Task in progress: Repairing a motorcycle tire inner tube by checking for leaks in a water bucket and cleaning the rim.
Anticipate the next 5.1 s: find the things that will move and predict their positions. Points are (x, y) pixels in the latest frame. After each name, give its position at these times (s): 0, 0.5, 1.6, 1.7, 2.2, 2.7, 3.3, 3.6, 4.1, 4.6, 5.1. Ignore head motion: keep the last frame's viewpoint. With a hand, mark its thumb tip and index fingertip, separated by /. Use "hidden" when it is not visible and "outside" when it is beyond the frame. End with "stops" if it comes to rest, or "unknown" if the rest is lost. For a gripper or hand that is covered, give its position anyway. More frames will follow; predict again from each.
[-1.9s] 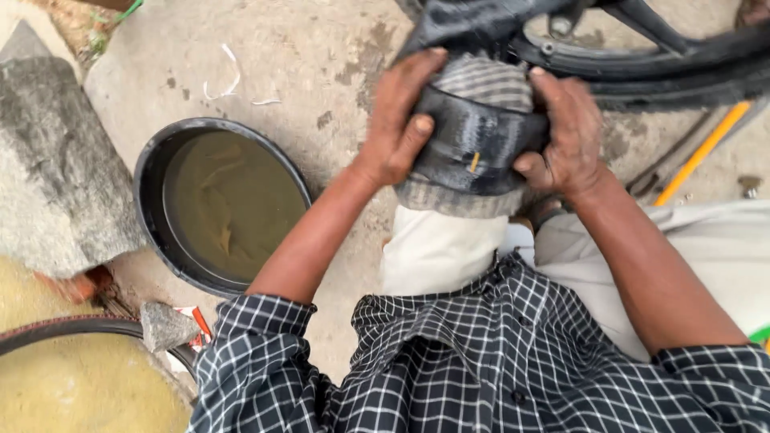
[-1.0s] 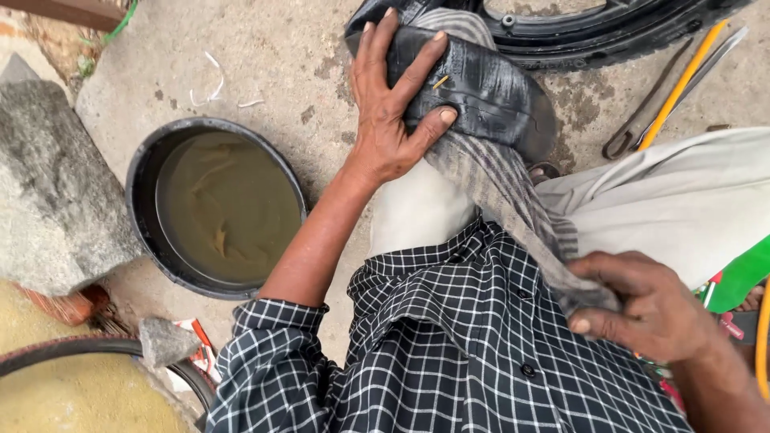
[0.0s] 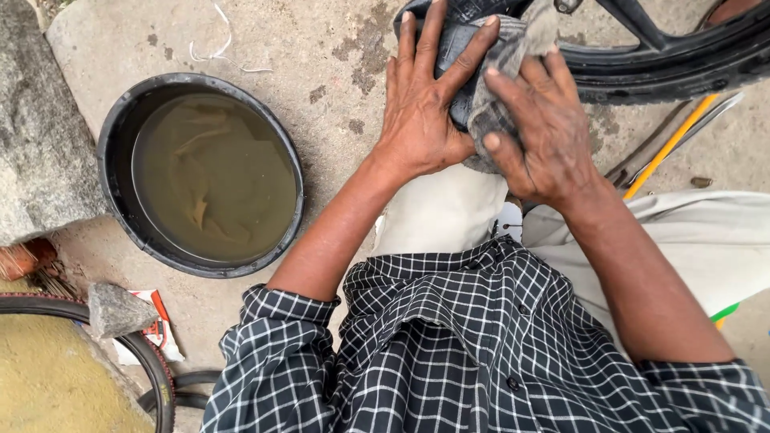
black rubber inner tube: (463, 60) (490, 79) (490, 48) (474, 42) (509, 78) (502, 48) (524, 92) (460, 61) (454, 100) (471, 78) (470, 79)
grey checked cloth: (505, 78) (555, 78) (526, 100) (514, 75) (554, 129) (528, 103) (574, 144) (535, 68) (475, 78) (525, 56) (547, 66)
left hand: (489, 133)/(491, 27) (498, 137)/(491, 29) (497, 70)/(491, 9) (495, 47)/(494, 14) (507, 47)/(505, 27) (492, 31)/(486, 21) (502, 80)/(507, 46) (493, 143)/(491, 108) (444, 65)/(442, 28) (490, 18)/(475, 22) (497, 14)/(479, 14)
right hand: (497, 128)/(494, 67) (565, 114)/(535, 96) (500, 138)/(482, 114) (473, 134)/(476, 92) (525, 163)/(527, 139) (435, 148)/(445, 87) (573, 147)/(561, 116) (546, 80)/(545, 43) (492, 126)/(456, 91) (471, 127)/(515, 62) (506, 106)/(521, 60)

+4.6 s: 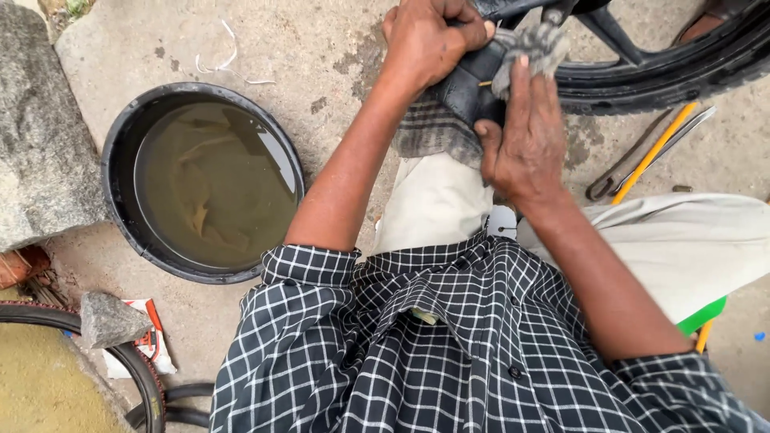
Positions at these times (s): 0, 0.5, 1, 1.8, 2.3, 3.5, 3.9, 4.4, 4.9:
black rubber inner tube: (473, 82) (473, 82) (492, 61) (512, 84) (439, 31) (443, 24) (469, 58) (465, 46) (484, 65)
grey checked cloth: (527, 58) (544, 66) (543, 95) (566, 98) (490, 39) (501, 18) (518, 102) (514, 53) (575, 95)
left hand: (493, 28)/(479, 31) (500, 24)/(483, 24) (501, 33)/(483, 36) (504, 93)/(497, 62) (434, 85)/(431, 76) (421, 28)/(397, 6) (416, 33)/(391, 11) (420, 38)/(405, 18) (423, 38)/(410, 19)
right hand: (472, 125)/(515, 66) (507, 105)/(523, 61) (479, 132)/(489, 86) (588, 70)/(599, 30) (468, 104)/(461, 50) (480, 64)/(486, 5) (497, 145)/(490, 111) (473, 107)/(501, 46) (566, 108)/(564, 83)

